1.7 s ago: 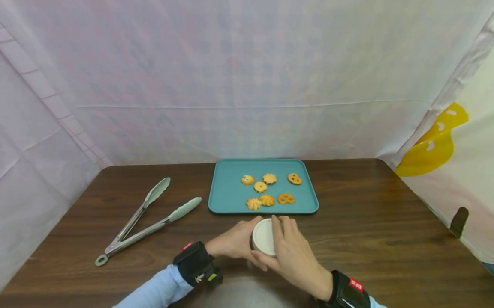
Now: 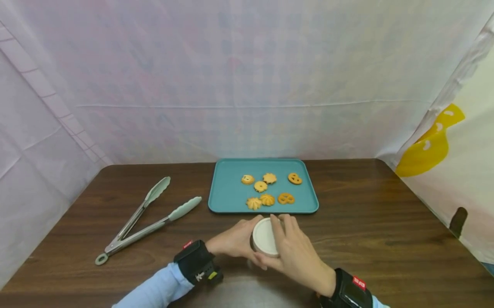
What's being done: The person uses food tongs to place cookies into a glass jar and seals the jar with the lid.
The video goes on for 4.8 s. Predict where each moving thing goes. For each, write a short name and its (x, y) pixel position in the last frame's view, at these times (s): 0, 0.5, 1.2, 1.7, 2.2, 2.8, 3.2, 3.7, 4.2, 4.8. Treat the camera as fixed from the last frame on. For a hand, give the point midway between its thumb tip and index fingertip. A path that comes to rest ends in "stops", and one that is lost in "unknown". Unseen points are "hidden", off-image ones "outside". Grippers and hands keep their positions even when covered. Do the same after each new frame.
round white jar lid: (270, 236) (270, 237) (275, 236) (299, 224) (322, 238) (329, 238) stops
left hand: (268, 244) (269, 243) (270, 242) (267, 248) (266, 249) (268, 247) (268, 246) (271, 243) (265, 240) (176, 204)
right hand: (262, 234) (259, 237) (263, 235) (287, 222) (311, 235) (315, 237) (311, 234) (280, 238) (270, 240) (273, 241)

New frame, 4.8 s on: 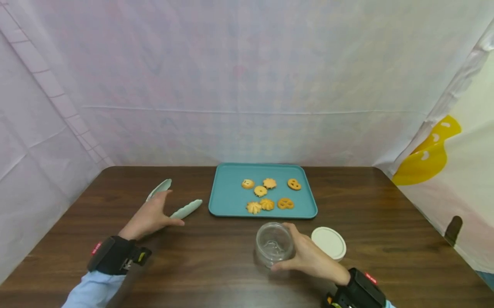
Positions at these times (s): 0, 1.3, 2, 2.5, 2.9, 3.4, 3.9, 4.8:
metal tongs with mint green tips: (140, 224) (151, 211) (197, 198) (210, 207) (212, 205) (210, 203) (210, 205) (205, 206)
ridged flower-shaped cookie: (254, 208) (254, 208) (254, 208) (254, 208) (254, 206) (250, 200) stops
left hand: (177, 206) (158, 204) (203, 199) (218, 207) (220, 205) (216, 202) (217, 204) (213, 205)

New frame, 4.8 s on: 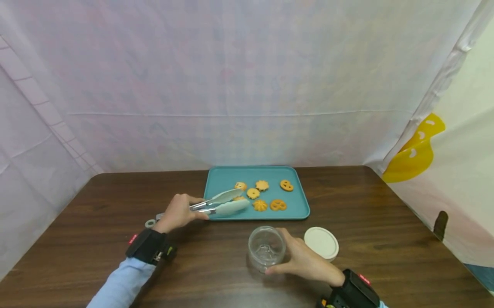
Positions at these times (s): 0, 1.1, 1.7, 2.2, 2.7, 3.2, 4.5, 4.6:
metal tongs with mint green tips: (197, 210) (215, 225) (219, 233) (217, 232) (218, 230) (204, 202) (201, 197) (201, 198)
ridged flower-shaped cookie: (239, 200) (265, 226) (268, 242) (267, 250) stops
left hand: (205, 209) (217, 225) (220, 234) (220, 233) (221, 230) (208, 203) (208, 197) (208, 197)

